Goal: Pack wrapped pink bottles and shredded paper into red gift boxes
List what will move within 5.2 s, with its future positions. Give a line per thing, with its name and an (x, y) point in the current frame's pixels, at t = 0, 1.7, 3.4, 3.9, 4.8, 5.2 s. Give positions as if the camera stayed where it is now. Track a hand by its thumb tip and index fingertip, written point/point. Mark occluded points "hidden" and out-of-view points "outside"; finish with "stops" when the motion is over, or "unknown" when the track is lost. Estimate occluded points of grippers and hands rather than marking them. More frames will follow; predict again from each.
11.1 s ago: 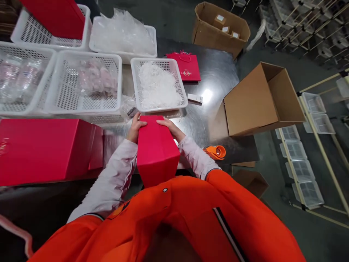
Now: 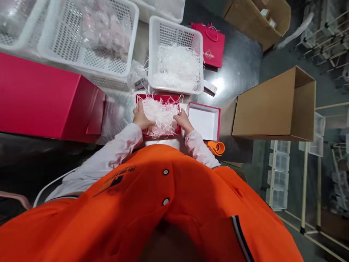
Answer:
red box tray with pink interior: (159, 116) (159, 116) (153, 122) (154, 120) (152, 114) (152, 116)
bunch of white shredded paper: (160, 116) (154, 119) (150, 111) stops
long bubble-wrapped bottle: hidden hidden outside (72, 53) (159, 126) (159, 130)
left hand: (157, 123)/(145, 101) (155, 135)/(148, 136) (16, 5)/outside unknown
right hand: (172, 115)/(173, 109) (158, 110)/(156, 110) (173, 120)/(171, 120) (173, 120)/(174, 121) (174, 122)/(172, 117) (173, 122)/(172, 118)

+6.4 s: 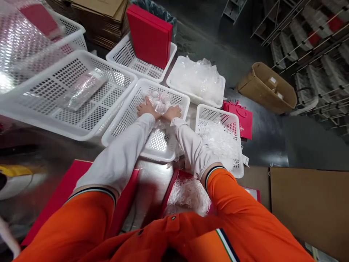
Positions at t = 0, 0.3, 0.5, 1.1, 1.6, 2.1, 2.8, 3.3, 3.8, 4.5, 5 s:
wrapped pink bottle: (148, 106) (136, 106) (148, 123) (194, 189) (184, 184) stops
wrapped pink bottle: (164, 106) (167, 112) (172, 114) (225, 211) (203, 190) (191, 189) stops
wrapped pink bottle: hidden hidden hidden (178, 126) (178, 126) (178, 126) (173, 120) (170, 119) (194, 192) (199, 187) (199, 183)
left hand: (162, 111)/(143, 98) (148, 115)/(121, 96) unknown
right hand: (160, 116)/(170, 110) (163, 114)/(166, 113) (174, 105)/(172, 108) (221, 200)/(218, 190) (195, 186)/(199, 178) (188, 187)/(194, 174) (187, 197)/(184, 194) (186, 202)/(184, 202) (197, 220)/(190, 219) (208, 194)/(203, 191) (198, 194)/(194, 187)

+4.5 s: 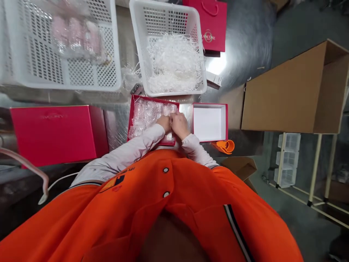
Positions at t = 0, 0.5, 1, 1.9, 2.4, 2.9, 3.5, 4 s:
small wrapped item with dark label: (132, 81) (132, 81) (144, 93) (162, 111) (170, 115) (170, 109) (172, 112) (171, 116)
left hand: (169, 124)/(168, 121) (140, 91)/(141, 89) unknown
right hand: (172, 118)/(170, 118) (166, 121)/(163, 117) (164, 125)/(162, 119) (166, 115)/(167, 104) (168, 120)/(168, 116) (170, 116)/(177, 109) (173, 114)/(173, 104) (166, 125)/(162, 116)

